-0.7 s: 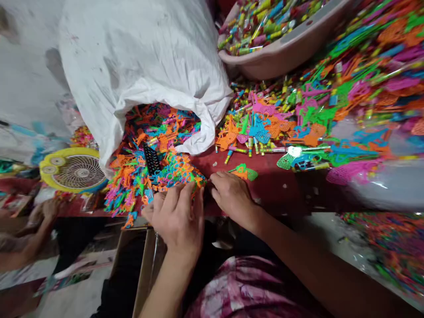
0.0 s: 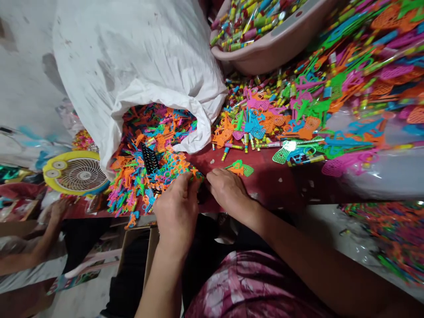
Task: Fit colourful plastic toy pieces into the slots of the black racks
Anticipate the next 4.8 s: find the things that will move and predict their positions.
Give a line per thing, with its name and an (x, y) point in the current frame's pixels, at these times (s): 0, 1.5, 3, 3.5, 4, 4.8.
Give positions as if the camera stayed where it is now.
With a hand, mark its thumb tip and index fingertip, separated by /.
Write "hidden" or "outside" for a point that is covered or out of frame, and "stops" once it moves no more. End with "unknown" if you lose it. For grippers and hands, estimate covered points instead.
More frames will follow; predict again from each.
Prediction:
black rack filled with colourful toy pieces: (180, 175) (174, 179) (184, 185) (184, 185) (186, 184) (188, 181)
orange and green plastic toy pieces: (238, 170) (238, 170) (240, 189) (220, 221) (235, 174) (222, 172)
left hand: (197, 181)/(192, 176) (196, 183)/(192, 174) (227, 231)/(228, 215) (228, 248)/(227, 224) (194, 204)/(192, 202) (190, 197)/(171, 193)
right hand: (211, 181)/(209, 184) (208, 180)/(207, 180) (251, 197)/(247, 188) (226, 229)/(220, 220) (235, 185)/(236, 182) (209, 193)/(208, 189)

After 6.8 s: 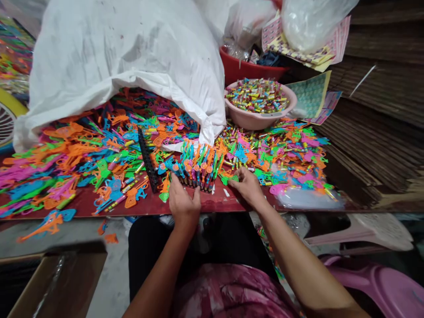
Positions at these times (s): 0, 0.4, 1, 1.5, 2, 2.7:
black rack filled with colourful toy pieces: (195, 175) (200, 178) (202, 179) (203, 182) stops
orange and green plastic toy pieces: (230, 177) (235, 186) (240, 187) (230, 186) (232, 191) (228, 199)
left hand: (198, 187)/(173, 173) (198, 189)/(179, 172) (201, 189)/(183, 176) (203, 191)/(177, 175) (204, 203)/(184, 185) (224, 207)/(230, 220)
right hand: (229, 180)/(235, 178) (240, 194)/(245, 196) (242, 196)/(246, 195) (229, 199)/(235, 199) (231, 201)/(237, 200) (242, 210)/(243, 213)

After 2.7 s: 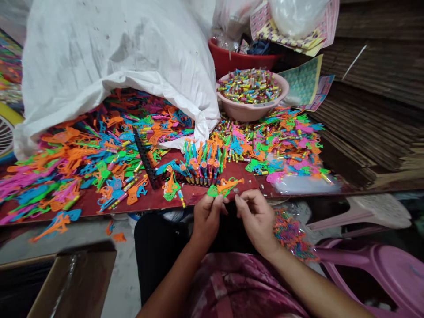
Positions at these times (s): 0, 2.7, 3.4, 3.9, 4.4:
orange and green plastic toy pieces: (224, 187) (228, 171) stops
right hand: (237, 197)/(239, 200) (228, 179)/(230, 186) (230, 180)/(231, 187) stops

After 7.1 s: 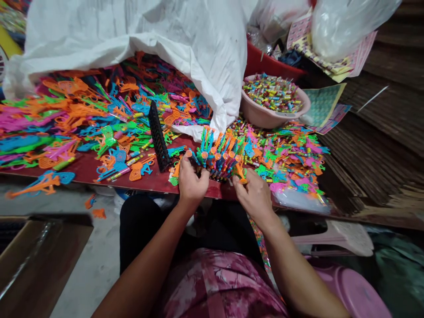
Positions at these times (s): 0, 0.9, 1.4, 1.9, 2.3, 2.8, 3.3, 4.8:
black rack filled with colourful toy pieces: (213, 167) (226, 164) (216, 166) stops
orange and green plastic toy pieces: (239, 171) (246, 165) (244, 164) (254, 171) (243, 166) (242, 164) (247, 176) (243, 161)
left hand: (204, 170)/(196, 156) (214, 140)/(220, 116) (233, 145)/(246, 140) (246, 144)/(249, 139) (244, 150)/(240, 146) (245, 146)/(240, 148) (245, 145)/(241, 147) (243, 148)/(242, 148)
right hand: (238, 177)/(241, 185) (245, 173)/(246, 181) (243, 170)/(242, 178) (253, 177)/(250, 189) (240, 171)/(237, 180) (239, 171)/(240, 182) (246, 180)/(243, 190) (241, 169)/(239, 179)

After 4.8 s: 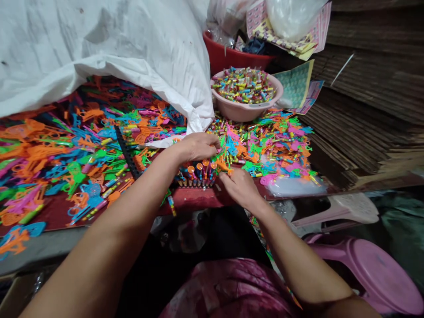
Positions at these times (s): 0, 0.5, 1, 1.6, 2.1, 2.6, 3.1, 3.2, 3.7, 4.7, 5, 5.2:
left hand: (217, 153)/(219, 151) (215, 152)/(216, 156) (217, 152)/(210, 159) (218, 152)/(213, 156) (215, 152)/(214, 153) (215, 152)/(214, 155) stops
right hand: (222, 174)/(223, 184) (221, 170)/(223, 174) (220, 170)/(221, 180) (222, 169)/(225, 186) (220, 170)/(224, 184) (220, 171)/(228, 184) (218, 172)/(227, 187) (218, 172)/(228, 185) (219, 171)/(231, 182) (218, 172)/(230, 186) stops

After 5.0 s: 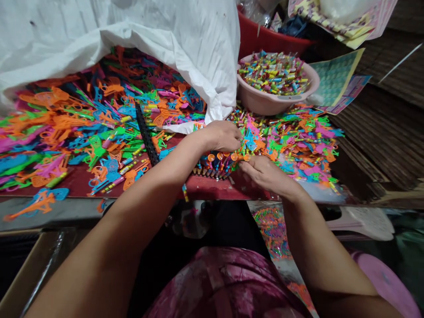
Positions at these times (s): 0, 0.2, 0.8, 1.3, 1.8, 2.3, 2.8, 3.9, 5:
black rack filled with colourful toy pieces: (215, 168) (214, 169) (215, 167) (212, 166) (225, 165) (223, 154) (224, 155) (226, 152) (214, 163)
left hand: (236, 144)/(234, 148) (234, 145)/(235, 148) (235, 144)/(235, 147) (235, 144)/(239, 147) (246, 163)/(244, 154) (242, 162)/(242, 153) (244, 160)/(238, 159) (241, 164)/(241, 159) (243, 160)/(242, 151)
right hand: (239, 164)/(249, 180) (240, 163)/(249, 182) (237, 164)/(248, 181) (237, 164)/(245, 180) (236, 172)/(236, 176) (226, 176)/(227, 178) (225, 176)/(224, 177) (225, 175)/(226, 179) (238, 168)/(237, 148)

